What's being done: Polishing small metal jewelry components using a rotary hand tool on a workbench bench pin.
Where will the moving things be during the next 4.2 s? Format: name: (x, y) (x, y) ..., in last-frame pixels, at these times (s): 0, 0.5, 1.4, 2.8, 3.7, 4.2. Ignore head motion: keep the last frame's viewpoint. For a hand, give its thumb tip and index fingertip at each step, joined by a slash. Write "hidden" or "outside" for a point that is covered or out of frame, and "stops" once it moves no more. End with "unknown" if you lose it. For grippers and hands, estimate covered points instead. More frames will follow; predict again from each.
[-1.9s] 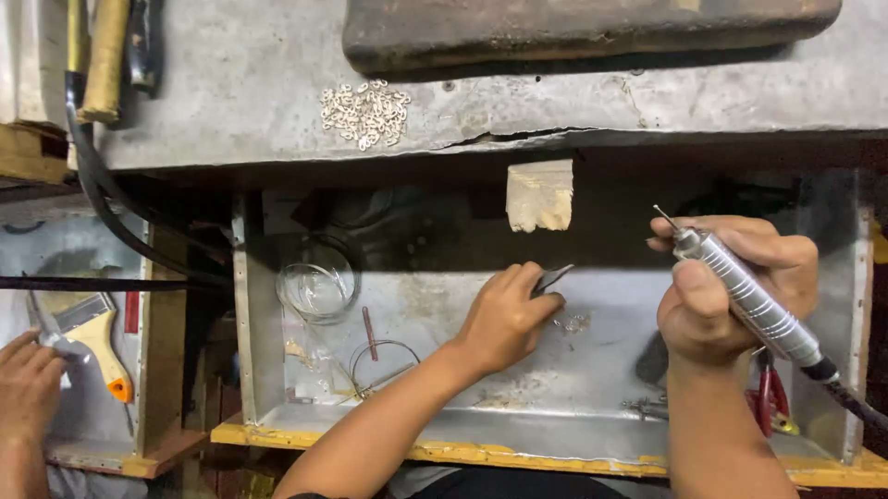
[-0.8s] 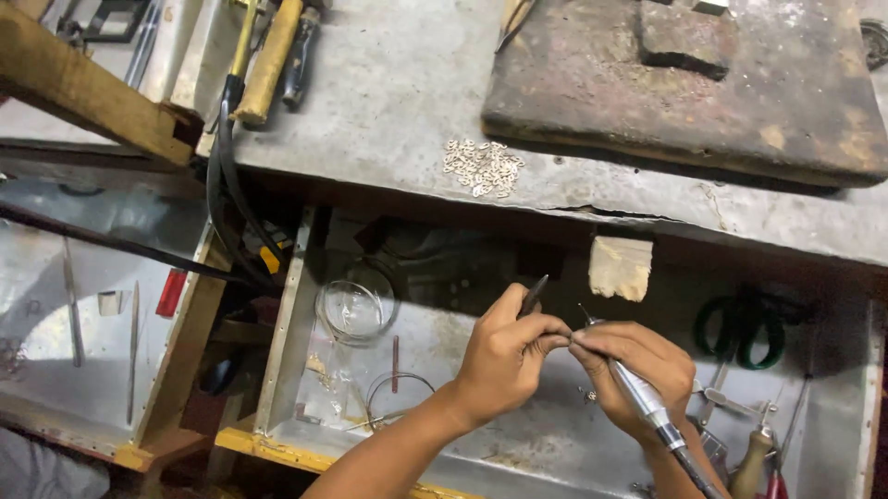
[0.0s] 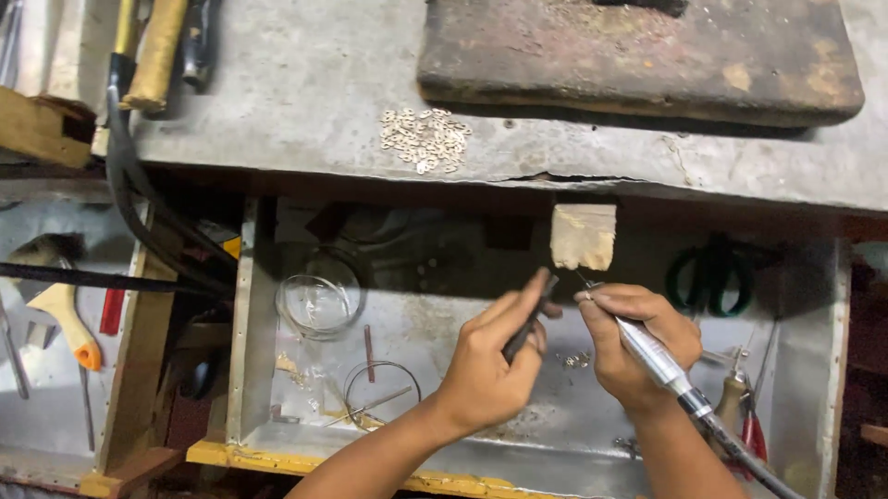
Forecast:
silver rotary tool handpiece: (652, 356) (653, 358) (694, 372) (646, 349) stops
dark metal tweezers: (527, 322) (539, 340) hidden hidden hidden hidden
small silver jewelry link: (581, 295) (583, 298) (566, 250) stops
left hand: (531, 337)/(548, 269) (538, 341)/(571, 298) (538, 282)/(562, 241) (524, 277)/(563, 240) stops
right hand: (583, 299)/(597, 305) (582, 308)/(595, 308) (612, 309)/(657, 308) (571, 299)/(621, 290) (571, 289)/(618, 290) (572, 286)/(620, 292)

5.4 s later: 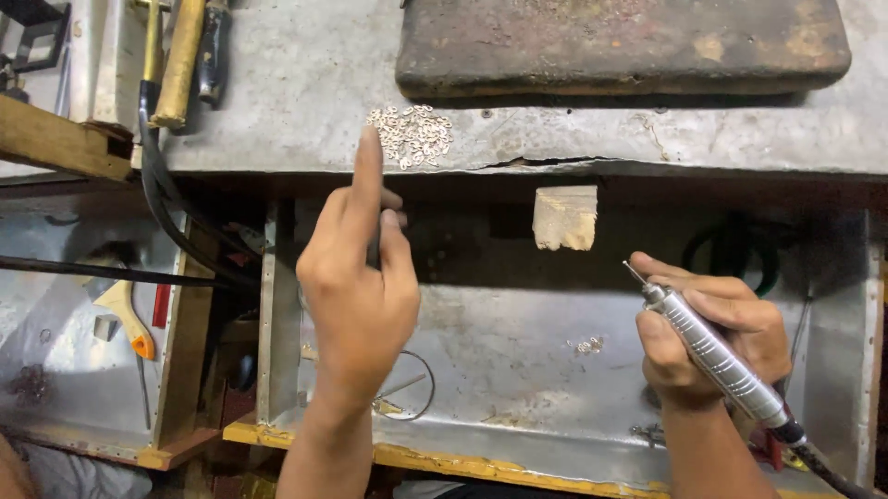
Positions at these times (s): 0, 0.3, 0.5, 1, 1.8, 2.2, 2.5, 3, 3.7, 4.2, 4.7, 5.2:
silver rotary tool handpiece: (716, 358) (751, 347) (747, 342) (689, 338) (591, 339) (623, 342) (625, 342) (686, 336) (626, 313) (631, 325) (621, 318) (619, 314)
dark metal tweezers: (375, 243) (523, 289) (556, 312) (550, 279) (482, 289) (515, 325) (518, 333) (500, 311) hidden hidden hidden hidden
small silver jewelry link: hidden hidden hidden hidden (522, 298) (559, 291) (560, 292) (544, 252) (548, 225) stops
left hand: (379, 218)/(367, 140) (549, 307)/(551, 296) (544, 330)/(554, 331) (538, 307)/(557, 298) (500, 285)/(519, 292) (526, 319)/(544, 276) (536, 319)/(556, 285) (526, 286)/(530, 244) (504, 251)/(540, 212) stops
right hand: (650, 299)/(691, 300) (689, 302)/(737, 290) (689, 300)/(738, 292) (615, 280)/(634, 281) (526, 293)/(526, 300) (560, 289)/(566, 294) (560, 291)/(568, 293) (650, 315)/(674, 287) (557, 275)/(602, 256) (577, 297)/(600, 261) (566, 294)/(594, 258) (549, 268)/(590, 256)

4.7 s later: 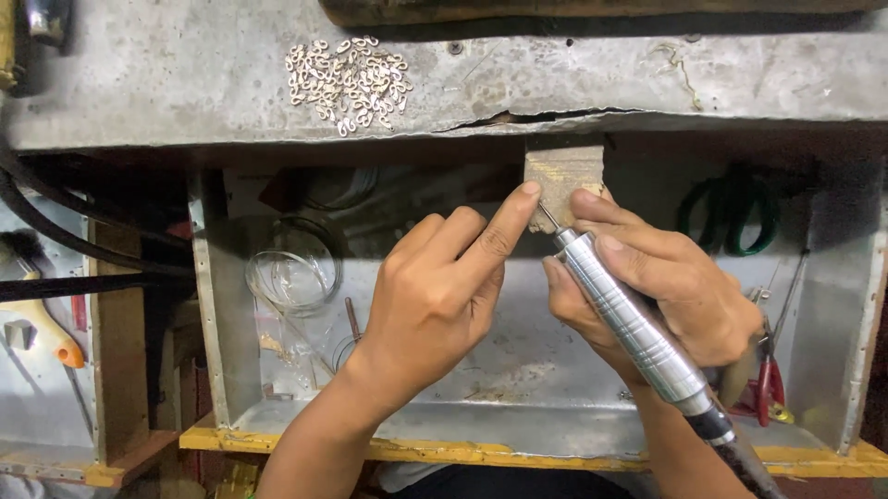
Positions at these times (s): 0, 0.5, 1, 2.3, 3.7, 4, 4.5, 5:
silver rotary tool handpiece: (631, 319) (633, 322) (635, 324) (778, 332) (605, 334) (646, 333) (652, 340) (711, 343)
dark metal tweezers: hidden hidden hidden (565, 290) (467, 287) (516, 317) (513, 330) (480, 335)
small silver jewelry link: hidden hidden hidden hidden (525, 282) (569, 273) (568, 275) (539, 265)
left hand: (481, 235)/(529, 190) (482, 238)/(529, 190) (482, 241)/(531, 193) (533, 317)/(538, 332) (511, 271)/(496, 209) (530, 317)/(549, 258) (529, 312)/(557, 274) (520, 307)/(522, 258)
right hand: (559, 283)/(602, 251) (541, 260)/(597, 250) (539, 266)/(595, 260) (700, 276)/(754, 262) (528, 283)/(531, 284) (572, 274)/(583, 278) (566, 279)/(584, 285) (653, 273)/(677, 277)

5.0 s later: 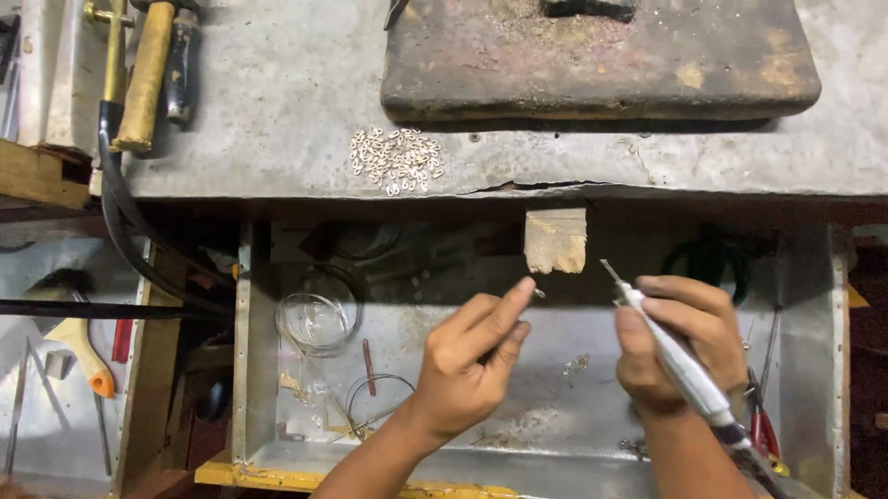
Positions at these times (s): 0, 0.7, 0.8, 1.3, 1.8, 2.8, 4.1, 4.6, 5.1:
silver rotary tool handpiece: (680, 360) (616, 345) (613, 344) (609, 340) (611, 339) (609, 339) (656, 373) (738, 350) (700, 348)
dark metal tweezers: (491, 349) hidden hidden hidden hidden hidden (386, 224) (547, 309) (587, 333)
small silver jewelry link: (538, 292) (535, 254) (533, 254) (534, 250) (533, 251) (534, 251) hidden hidden hidden
left hand: (523, 328)/(525, 285) (502, 278)/(528, 238) (504, 276)/(525, 241) (506, 273)/(526, 240) (505, 275)/(526, 241) (506, 274)/(527, 240) (395, 238)/(384, 141) (559, 339)/(558, 334) (577, 352)/(565, 361)
right hand: (630, 303)/(650, 306) (544, 302)/(583, 287) (545, 309)/(579, 286) (540, 302)/(581, 286) (543, 295)/(581, 283) (540, 294)/(578, 287) (583, 335)/(619, 320) (681, 310)/(720, 292) (638, 314)/(674, 294)

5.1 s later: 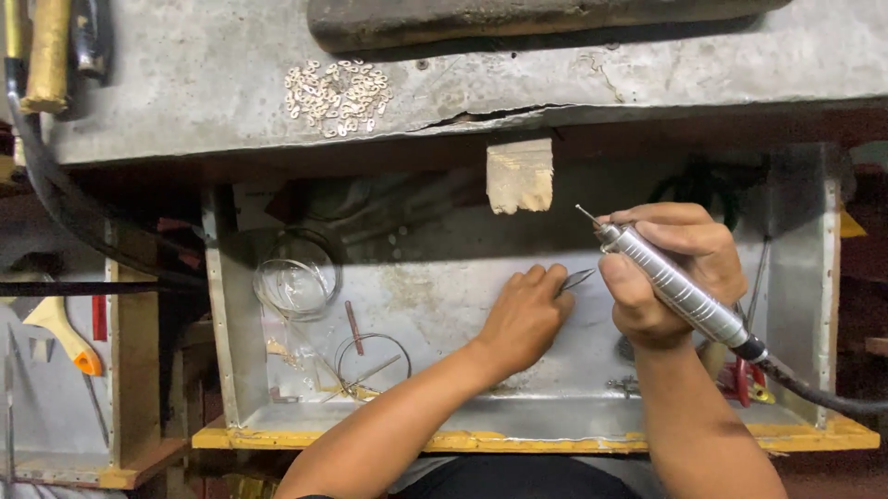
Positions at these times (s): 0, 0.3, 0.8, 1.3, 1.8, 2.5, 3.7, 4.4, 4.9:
silver rotary tool handpiece: (674, 286) (625, 302) (557, 309) (591, 285) (603, 288) (626, 298) (588, 280) stops
dark metal tweezers: (570, 281) (468, 242) (452, 251) (487, 269) (489, 293) hidden hidden hidden hidden
small silver jewelry link: hidden hidden (491, 266) (524, 238) (528, 242) (495, 199) (504, 200) stops
left hand: (561, 301)/(549, 311) (516, 261)/(513, 258) (493, 265)/(496, 263) (497, 289)/(501, 218) (496, 284)/(512, 241) (467, 235)/(481, 189) (459, 241)/(494, 184) stops
right hand: (610, 256)/(648, 231) (552, 252)/(563, 270) (488, 272)/(488, 272) (527, 243)/(535, 242) (532, 249)/(545, 247) (548, 266)/(590, 235) (518, 249)/(559, 228) stops

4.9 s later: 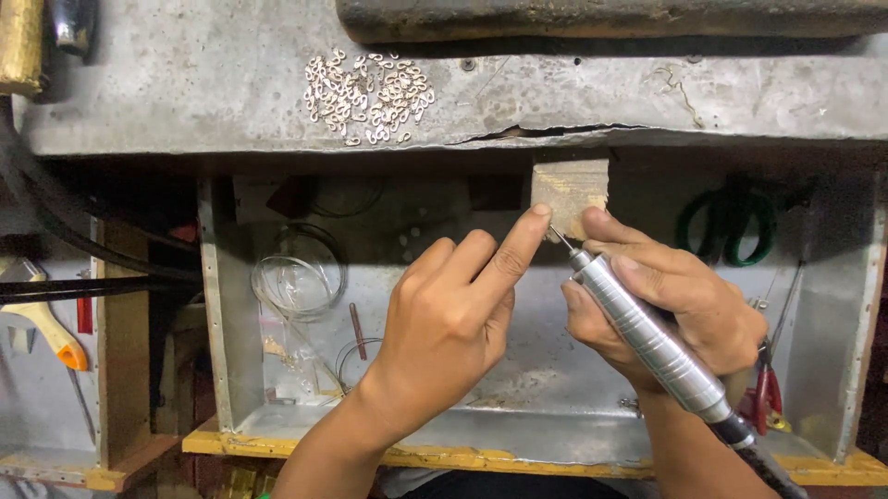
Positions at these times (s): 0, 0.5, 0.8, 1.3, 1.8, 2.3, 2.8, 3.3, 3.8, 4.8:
silver rotary tool handpiece: (648, 334) (647, 334) (645, 333) (651, 332) (678, 354) (784, 347) (730, 346) (628, 361) (611, 346) (640, 347)
dark metal tweezers: hidden hidden hidden hidden (367, 209) (497, 279) (581, 304) (470, 269) (473, 277) (511, 333)
small silver jewelry link: hidden hidden hidden hidden hidden hidden hidden (523, 290) (538, 284) (563, 279)
left hand: (489, 265)/(540, 211) (488, 266)/(541, 210) (485, 267)/(542, 210) (485, 267)/(542, 210) (372, 208)/(363, 102) (533, 298)/(534, 289) (569, 326)/(560, 339) (522, 298)/(519, 293) (503, 299)/(485, 225) (516, 313)/(552, 285)
right hand: (558, 282)/(615, 272) (560, 280)/(615, 273) (555, 280)/(612, 272) (557, 281)/(616, 269) (592, 314)/(636, 294) (720, 312)/(766, 282) (657, 304)/(699, 286) (544, 305)/(548, 312) (541, 284)/(545, 287) (568, 282)/(572, 279)

